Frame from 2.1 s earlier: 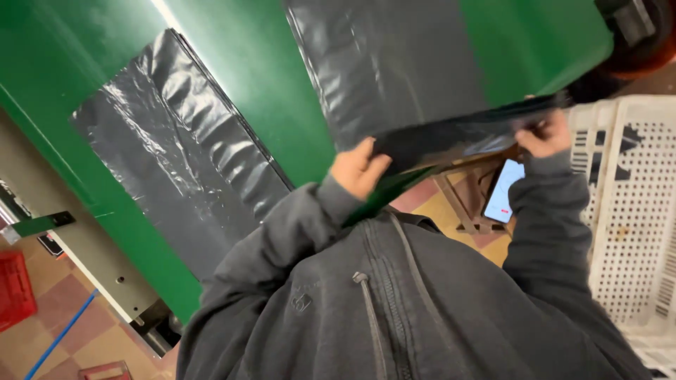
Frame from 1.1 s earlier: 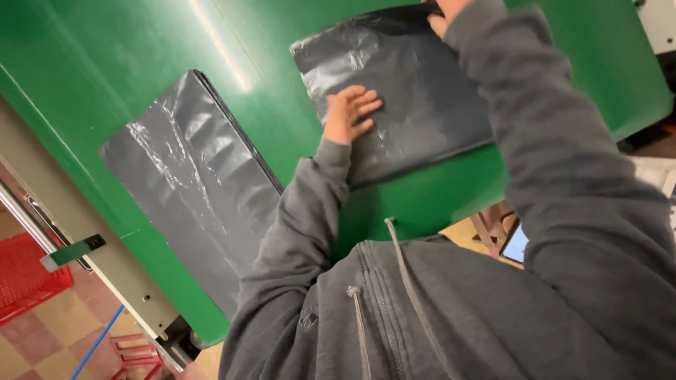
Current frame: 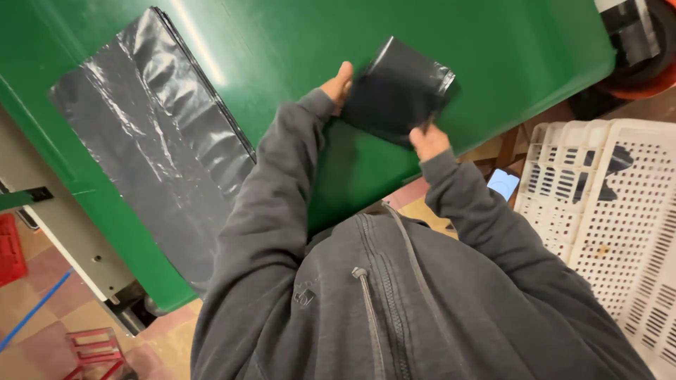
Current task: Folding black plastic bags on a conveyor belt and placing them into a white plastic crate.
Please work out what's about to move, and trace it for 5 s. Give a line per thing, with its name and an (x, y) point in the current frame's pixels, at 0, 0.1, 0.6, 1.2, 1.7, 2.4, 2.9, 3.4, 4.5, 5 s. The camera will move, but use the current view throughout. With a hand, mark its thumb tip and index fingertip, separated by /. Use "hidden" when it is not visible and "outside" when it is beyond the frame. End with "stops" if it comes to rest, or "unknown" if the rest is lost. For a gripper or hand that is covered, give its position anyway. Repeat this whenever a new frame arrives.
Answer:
black plastic bag bundle: (399, 92) (399, 94) (349, 135) (349, 135) (349, 135) (349, 135) (349, 135) (349, 135) (418, 108) (499, 115)
black plastic bag bundle: (158, 142) (158, 142) (158, 142) (216, 181) (221, 153) (212, 146) (214, 151) (233, 169) (414, 95) (420, 99)
left hand: (362, 80)/(368, 106) (365, 85)/(360, 94) (258, 201)/(228, 184) (217, 288)/(214, 270) (142, 211)/(142, 209) (139, 150)/(154, 140) (144, 195)/(128, 177) (210, 210)/(217, 208) (398, 80)/(380, 73) (424, 90)/(416, 77)
right hand: (413, 133)/(406, 124) (420, 123)/(418, 121) (359, 186)/(355, 167) (308, 235)/(290, 233) (260, 124)/(253, 116) (193, 93)/(183, 71) (245, 153)/(235, 155) (243, 219)/(228, 215) (443, 93)/(471, 81) (471, 105)/(523, 75)

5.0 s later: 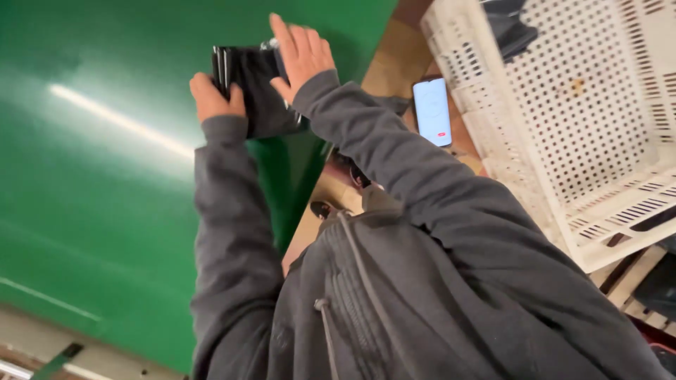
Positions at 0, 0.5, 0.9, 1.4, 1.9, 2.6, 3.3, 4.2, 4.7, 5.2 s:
black plastic bag bundle: (257, 95) (447, 27) outside hidden hidden hidden hidden hidden hidden hidden
black plastic bag bundle: (259, 87) (424, 33) (524, 0) outside hidden hidden hidden hidden hidden hidden
black plastic bag bundle: hidden hidden hidden hidden hidden hidden outside (272, 60) (259, 59) (250, 67)
left hand: (240, 84)/(221, 79) (378, 113)/(372, 85) (355, 131)/(347, 113) (334, 150)/(327, 133) (286, 214)/(288, 226) (310, 235)/(288, 232) (359, 162)/(336, 124) (269, 138)/(264, 133) (164, 75)/(153, 78) (163, 109)/(206, 80)

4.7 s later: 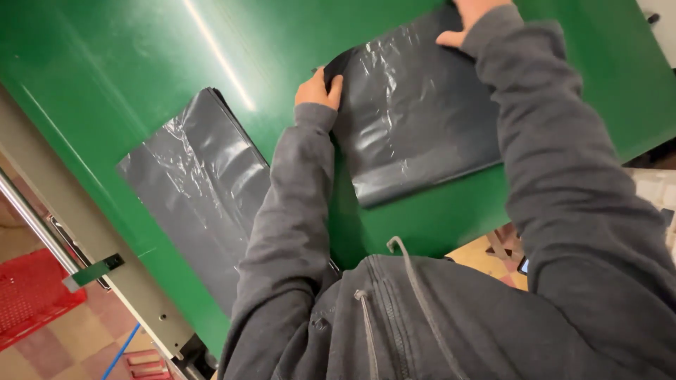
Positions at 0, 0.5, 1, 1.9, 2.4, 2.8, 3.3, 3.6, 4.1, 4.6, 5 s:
black plastic bag bundle: (417, 114) (413, 121) (429, 134) (436, 161) (422, 206) stops
black plastic bag bundle: (201, 195) (201, 195) (201, 195) (201, 195) (201, 195) (219, 332) (250, 186) (252, 207) (232, 249) (218, 264) (245, 256)
left hand: (340, 76)/(327, 69) (322, 104)/(369, 103) (373, 176)/(356, 145) (406, 143)/(386, 140) (288, 367)/(260, 346) (231, 379)/(228, 370) (156, 185)/(152, 186) (169, 211)/(154, 203) (174, 246)/(198, 226) (221, 289)/(204, 284) (246, 254)/(257, 254)

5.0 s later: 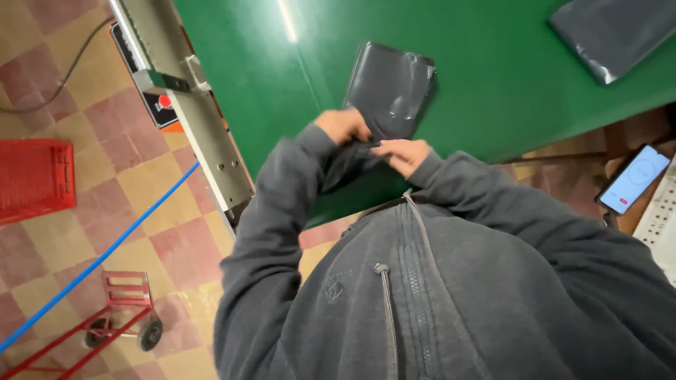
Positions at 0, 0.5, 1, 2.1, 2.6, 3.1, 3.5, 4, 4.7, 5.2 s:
black plastic bag bundle: (613, 30) (613, 30) (609, 14) outside outside outside hidden hidden hidden hidden
black plastic bag bundle: (382, 106) (384, 80) (554, 26) outside outside outside hidden hidden hidden hidden
black plastic bag bundle: hidden hidden hidden hidden hidden hidden hidden hidden outside (672, 2)
left hand: (354, 126)/(360, 134) (369, 58)/(362, 51) outside outside (631, 124)/(650, 105) (580, 132)/(596, 114) (539, 155)/(538, 134) (558, 157)/(562, 130) (632, 111)/(665, 77) (622, 68)/(619, 62)
right hand: (386, 161)/(379, 156) (407, 96)/(413, 97) (618, 14)/outside outside outside outside outside (636, 110)/(652, 96) (665, 104)/(656, 94) outside

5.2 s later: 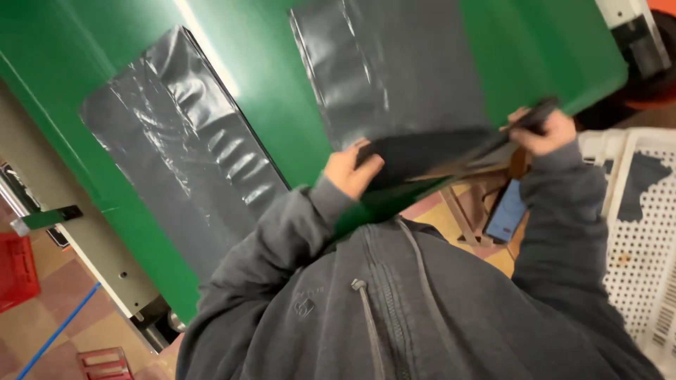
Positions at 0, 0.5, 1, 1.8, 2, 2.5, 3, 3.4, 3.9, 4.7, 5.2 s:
black plastic bag bundle: (401, 95) (375, 58) (367, 73) (383, 94) (378, 92) (344, 114) stops
black plastic bag bundle: (185, 153) (185, 153) (185, 153) (185, 153) (185, 153) (185, 153) (213, 196) (231, 165) (248, 158) (213, 175) (250, 167)
left hand: (379, 160)/(381, 151) (304, 42)/(292, 39) (271, 77)/(323, 71) (368, 135)/(366, 137) (341, 79)/(344, 99) (302, 156)/(275, 137) (200, 287)/(194, 276) (132, 210)/(127, 207) (138, 146)/(125, 144) (175, 237)/(145, 223) (204, 174)/(220, 181)
right hand: (515, 126)/(522, 104) outside (422, 37)/(419, 29) (372, 160)/(366, 153) (398, 121)/(397, 124) (393, 130)/(413, 109) (263, 256)/(240, 254) (273, 144)/(267, 128) (212, 105)/(202, 79) (241, 185)/(231, 181) (258, 212)/(244, 211)

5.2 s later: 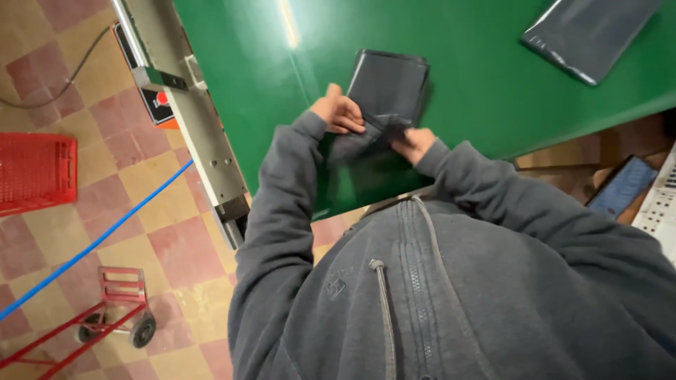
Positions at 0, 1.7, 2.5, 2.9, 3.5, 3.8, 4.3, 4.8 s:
black plastic bag bundle: (589, 32) hidden outside outside outside outside stops
black plastic bag bundle: (382, 106) hidden outside outside outside outside stops
left hand: (348, 100)/(356, 112) outside outside outside outside (645, 204)/(633, 190) (561, 163)/(547, 156) (504, 154)/(527, 118)

